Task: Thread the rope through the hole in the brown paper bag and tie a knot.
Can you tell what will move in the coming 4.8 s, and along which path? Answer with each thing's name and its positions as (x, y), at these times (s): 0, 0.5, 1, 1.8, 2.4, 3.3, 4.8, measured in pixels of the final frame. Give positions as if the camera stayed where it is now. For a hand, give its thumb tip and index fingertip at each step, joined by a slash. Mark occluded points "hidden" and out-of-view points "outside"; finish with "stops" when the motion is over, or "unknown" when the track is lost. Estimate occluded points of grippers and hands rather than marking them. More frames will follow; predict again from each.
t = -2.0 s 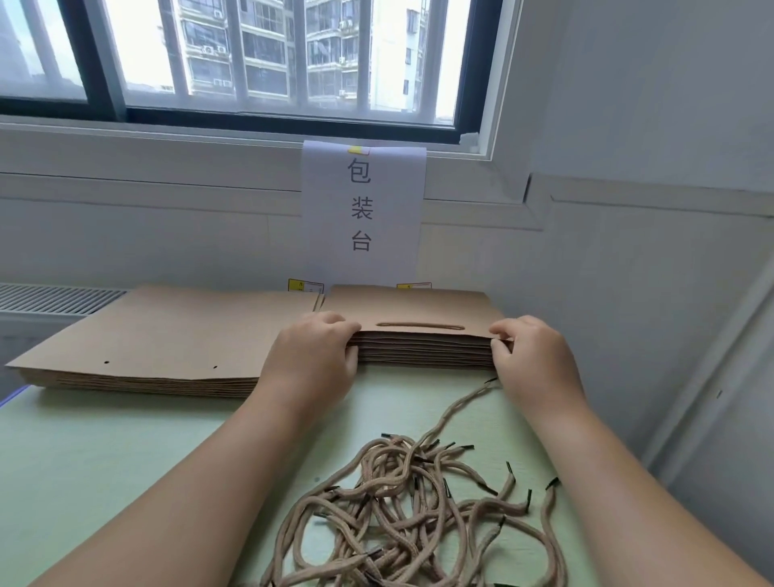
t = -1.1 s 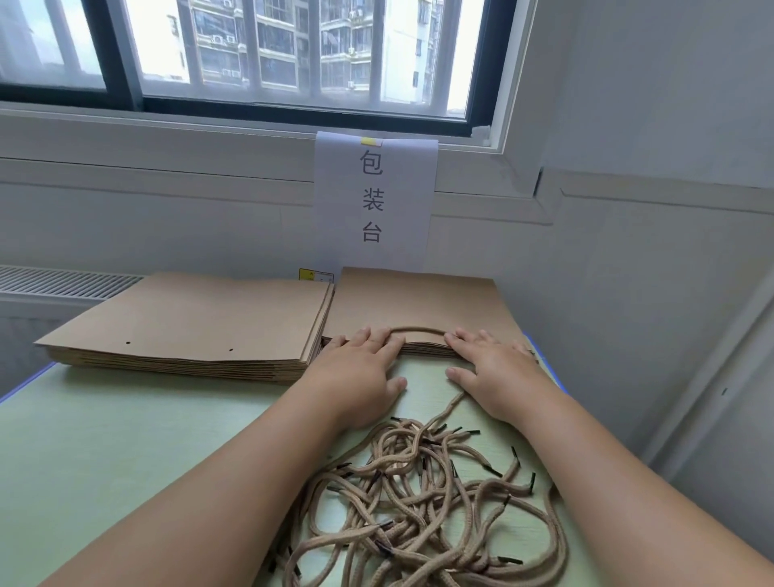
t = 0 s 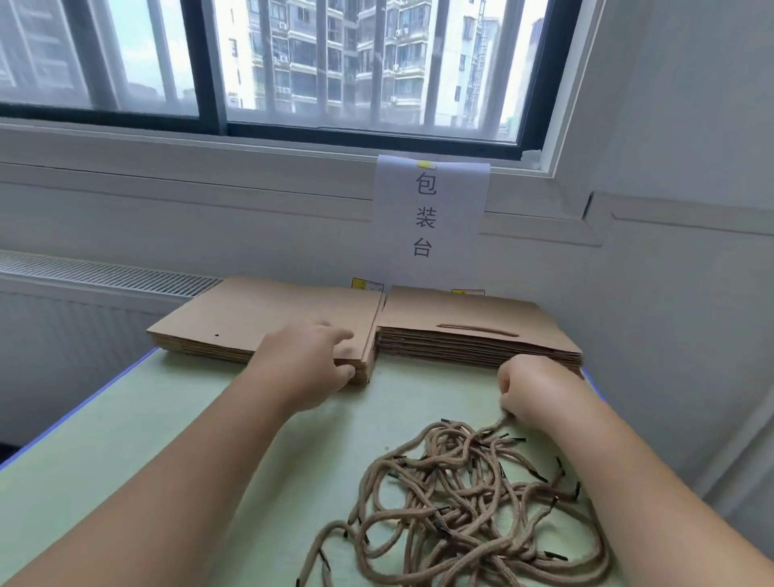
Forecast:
brown paper bag: (276, 315) (267, 311) (323, 300) (436, 279) (438, 267) (409, 280) (407, 239)
brown rope with black tips: (496, 426) (431, 402) (450, 401) (496, 376) (461, 412) (468, 379) (340, 372)
left hand: (353, 360)/(352, 327) (326, 331)/(331, 321) (336, 303)/(341, 311) (358, 352)/(393, 353) (347, 327)/(323, 241) (336, 314)/(278, 231) (339, 297)/(333, 242)
right hand: (518, 401)/(508, 404) (431, 368)/(414, 362) (448, 345)/(445, 332) (533, 316)/(530, 303) (523, 306)/(521, 289) (475, 309)/(465, 308) (356, 266)/(346, 266)

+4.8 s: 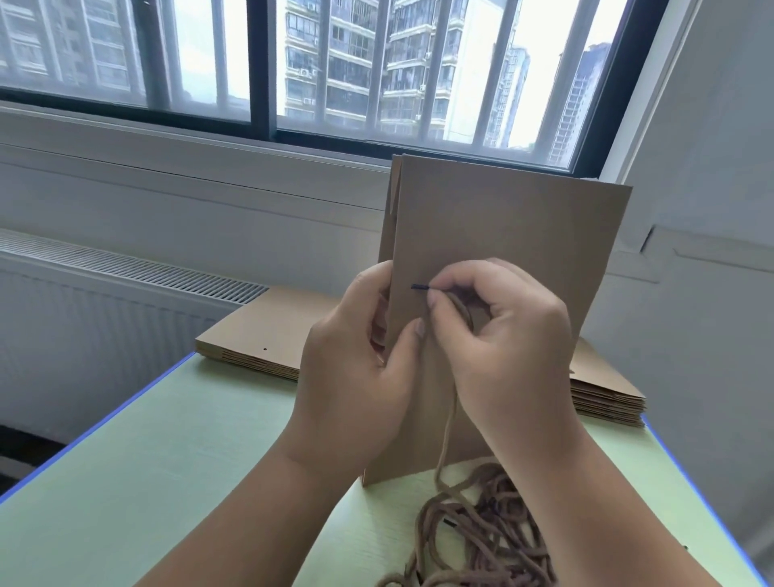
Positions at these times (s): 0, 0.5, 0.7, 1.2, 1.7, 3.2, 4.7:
brown paper bag: (496, 266) (480, 288) (478, 289) (490, 288) (498, 299) (508, 315) (534, 321)
brown rope with black tips: (450, 418) (452, 426) (456, 420) (459, 404) (484, 408) (512, 358) (518, 363)
left hand: (417, 323)/(424, 265) (392, 316)/(449, 287) (410, 302)/(447, 293) (418, 308)/(441, 319) (441, 347)/(450, 370) (419, 411)/(440, 430) (419, 418)/(437, 444)
right hand: (441, 291)/(433, 291) (442, 299)/(437, 300) (442, 303)/(439, 304) (457, 316)/(453, 312) (469, 340)/(471, 331) (450, 433)/(467, 439) (451, 413)/(503, 415)

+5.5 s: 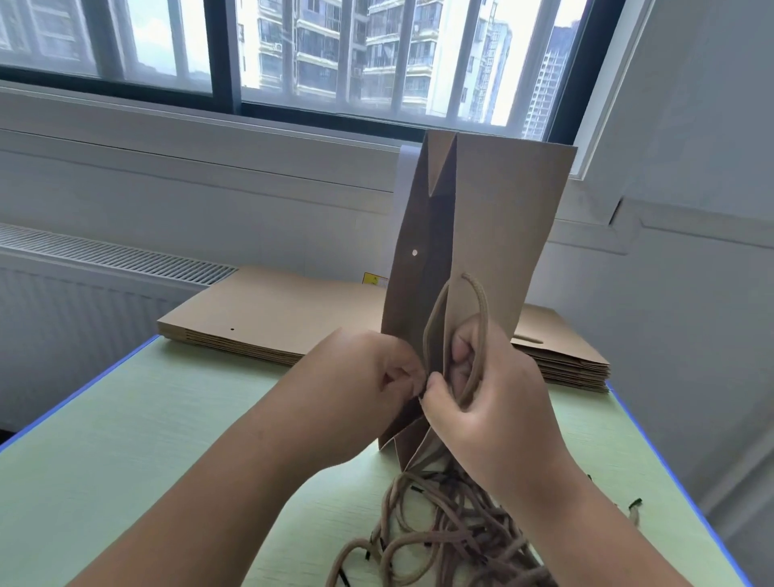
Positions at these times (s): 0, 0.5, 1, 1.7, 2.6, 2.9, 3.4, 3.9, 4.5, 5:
brown paper bag: (484, 288) (476, 287) (484, 287) (493, 285) (488, 285) (495, 286) (475, 280) (487, 284) (507, 287) (495, 285)
brown rope with black tips: (483, 327) (469, 316) (426, 289) (443, 309) (451, 308) (455, 312) (434, 307) (449, 308) (465, 317) (459, 313)
left hand: (409, 377)/(424, 390) (391, 366)/(388, 385) (385, 344)/(394, 338) (405, 346)/(427, 346) (449, 337)/(452, 303) (441, 349)/(449, 371) (419, 362)/(436, 366) (419, 381)/(444, 393) stops
right hand: (433, 380)/(460, 374) (434, 380)/(465, 379) (433, 380)/(460, 371) (429, 380)/(455, 363) (431, 363)/(456, 365) (431, 368)/(454, 367) (435, 378)/(434, 352) (434, 363)/(447, 369) (438, 361)/(472, 368) (438, 361)/(465, 366)

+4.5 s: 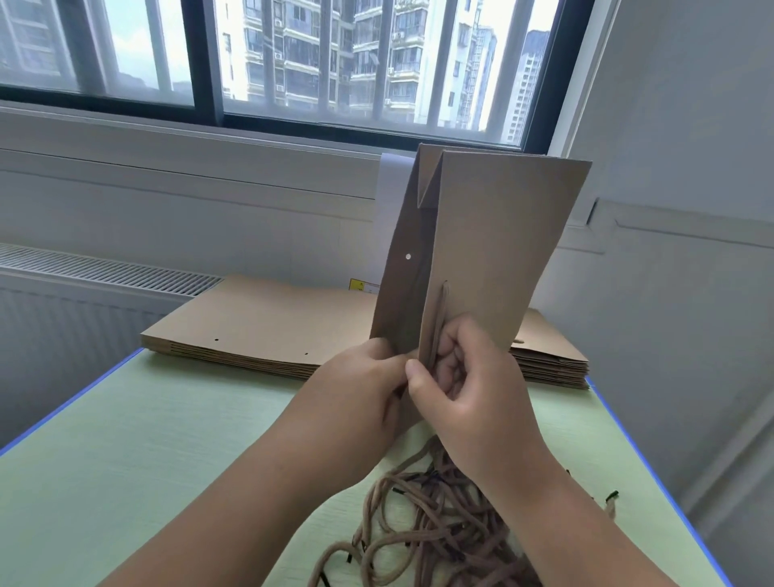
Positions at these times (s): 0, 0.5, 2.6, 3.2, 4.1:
brown paper bag: (476, 290) (464, 289) (444, 311) (429, 257) (419, 281)
brown rope with black tips: (438, 321) (431, 318) (322, 298) hidden hidden
left hand: (401, 386)/(418, 395) (397, 382)/(418, 396) (345, 313)/(361, 269) (317, 318)/(350, 301) (336, 316)/(356, 300)
right hand: (411, 365)/(445, 370) (411, 364)/(436, 369) (569, 302)/(578, 298) (511, 334)/(521, 326) (497, 347)/(497, 347)

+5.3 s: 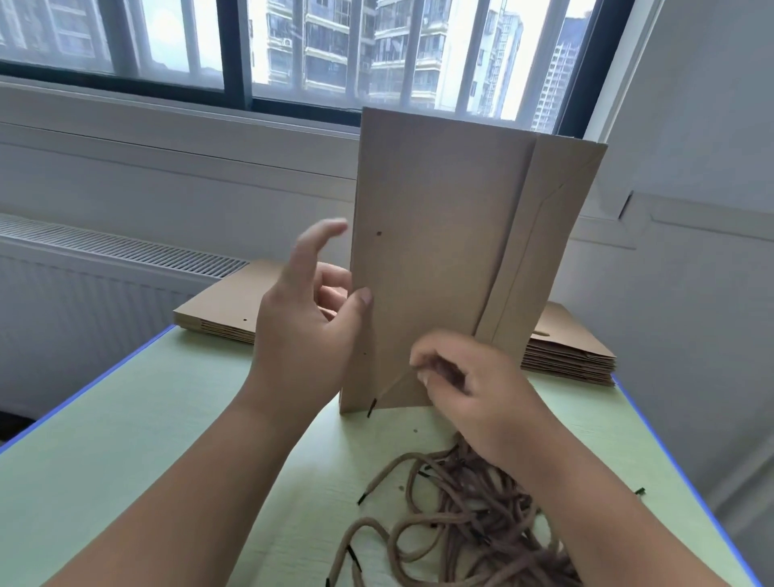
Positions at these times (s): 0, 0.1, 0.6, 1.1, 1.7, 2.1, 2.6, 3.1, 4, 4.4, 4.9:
brown paper bag: (453, 264) (451, 262) (454, 265) (464, 257) (428, 287) (443, 268) (451, 265) (462, 269) (454, 259) (469, 265) (444, 275)
brown rope with black tips: hidden hidden hidden hidden hidden hidden hidden hidden (383, 249) (407, 259) (389, 263)
brown rope with black tips: (405, 378) (420, 357) (463, 325) (429, 317) (456, 386) (452, 380) (449, 391) (455, 409) (444, 299) (456, 302) (432, 322)
left hand: (365, 290)/(356, 224) (363, 293)/(356, 207) (395, 303)/(400, 292) (395, 298)/(405, 301) (395, 302)/(398, 221) (392, 304)/(422, 235) (393, 311)/(430, 242) (394, 278)/(443, 257) (404, 285)/(428, 291) (425, 310)/(429, 327) (391, 350)/(403, 366)
right hand: (427, 377)/(418, 382) (443, 365)/(431, 372) (465, 332)/(441, 301) (410, 306)/(406, 307) (427, 257)/(416, 248) (429, 255)/(418, 248) (423, 254)/(424, 256) (438, 261)/(434, 270) (448, 306)/(447, 297) (452, 317)/(459, 308) (411, 383)/(446, 411)

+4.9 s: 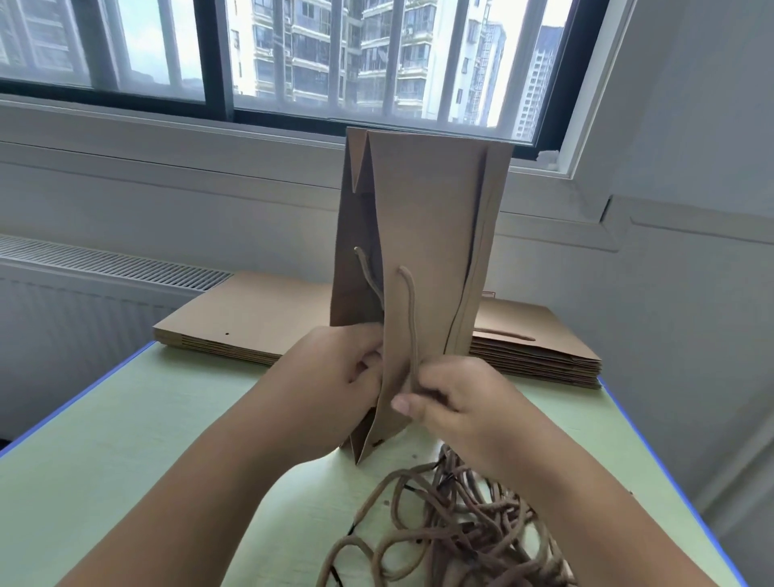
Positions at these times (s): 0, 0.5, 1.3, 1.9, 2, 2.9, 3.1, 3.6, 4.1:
brown paper bag: (423, 284) (424, 281) (423, 283) (432, 285) (432, 285) (446, 286) (452, 286) (444, 286) (437, 287)
brown rope with black tips: (368, 274) (366, 269) (365, 268) (374, 271) (375, 271) (393, 272) (401, 265) (400, 259) (395, 259)
brown rope with black tips: (412, 333) (435, 330) (437, 328) (435, 326) (436, 326) (442, 318) (428, 318) (418, 318) (413, 319)
left hand: (372, 362)/(384, 379) (357, 372)/(380, 385) (353, 369)/(384, 385) (357, 380)/(383, 386) (360, 380)/(385, 387) (368, 343)/(397, 337) (373, 326)/(387, 319) (389, 329)/(394, 322) (384, 324)/(392, 319)
right hand: (393, 395)/(429, 423) (404, 416)/(419, 419) (408, 402)/(403, 409) (394, 397)/(410, 411) (394, 397)/(410, 411) (388, 380)/(424, 394) (388, 379)/(415, 389) (387, 379)/(426, 396) (386, 381)/(425, 399)

